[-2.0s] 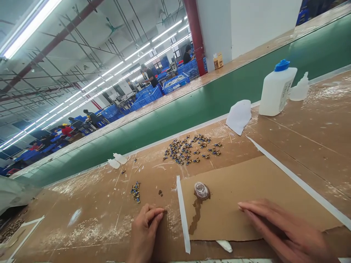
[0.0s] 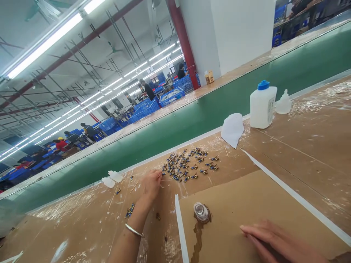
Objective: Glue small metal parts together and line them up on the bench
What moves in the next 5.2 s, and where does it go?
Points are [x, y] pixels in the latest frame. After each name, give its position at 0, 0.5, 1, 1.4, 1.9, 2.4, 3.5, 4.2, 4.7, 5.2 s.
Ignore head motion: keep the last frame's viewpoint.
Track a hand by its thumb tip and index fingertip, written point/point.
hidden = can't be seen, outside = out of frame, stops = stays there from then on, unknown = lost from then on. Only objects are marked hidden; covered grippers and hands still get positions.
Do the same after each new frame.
small gold and blue metal part: [163, 174] [162, 181] [167, 205] [176, 211] [176, 208] [186, 204] [198, 202] [165, 224] [160, 241] [158, 244]
left hand: [164, 174]/[163, 173] [160, 181]/[162, 184] [164, 205]/[163, 201] [173, 212]/[167, 205] [175, 212]/[169, 206] [182, 214]/[186, 204] [190, 206]/[197, 202] [167, 230]/[158, 224] [160, 244]/[153, 240] [158, 249]/[152, 245]

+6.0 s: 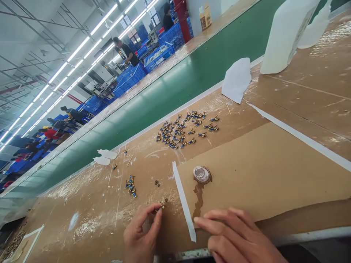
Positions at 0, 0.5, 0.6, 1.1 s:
right hand: [221, 238]/[213, 250] [268, 201]/[260, 199] stops

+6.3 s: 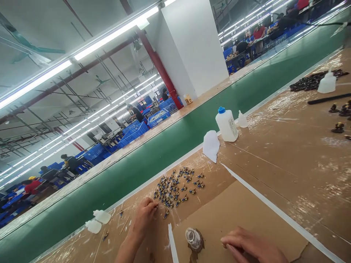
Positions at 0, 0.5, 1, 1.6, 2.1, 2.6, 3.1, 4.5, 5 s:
small dark metal disc: [152, 256] [152, 256] [152, 256] [151, 257] outside outside outside outside outside
left hand: [155, 205]/[159, 207] [153, 211]/[158, 211] [146, 238]/[147, 236] [148, 258]/[153, 259] [149, 254]/[153, 260] outside outside outside outside

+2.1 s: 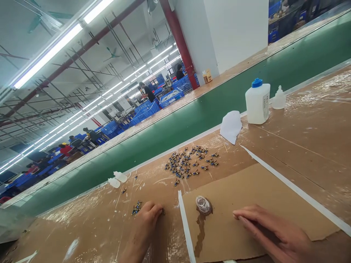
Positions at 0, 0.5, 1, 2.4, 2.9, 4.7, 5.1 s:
small dark metal disc: [163, 219] [163, 228] [164, 239] [167, 237] [168, 236] hidden hidden
left hand: [160, 208]/[163, 213] [158, 233]/[164, 226] [151, 255]/[160, 238] [157, 252]/[164, 236] [156, 250]/[164, 236] unknown
right hand: [243, 223]/[235, 215] [243, 220]/[235, 216] [243, 222]/[235, 218] [241, 222]/[235, 219] [244, 224]/[236, 221] [251, 220]/[241, 217] [252, 218]/[243, 216]

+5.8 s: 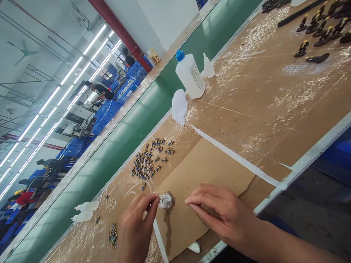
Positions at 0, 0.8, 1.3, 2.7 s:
small gold and blue metal part: [159, 196] [131, 249] [134, 258] [141, 252]
left hand: [158, 200]/[159, 200] [132, 252]/[126, 253] [134, 260]/[130, 262] [140, 254]/[137, 256]
right hand: [194, 205]/[186, 208] [194, 221]/[183, 224] outside [204, 201]/[199, 197]

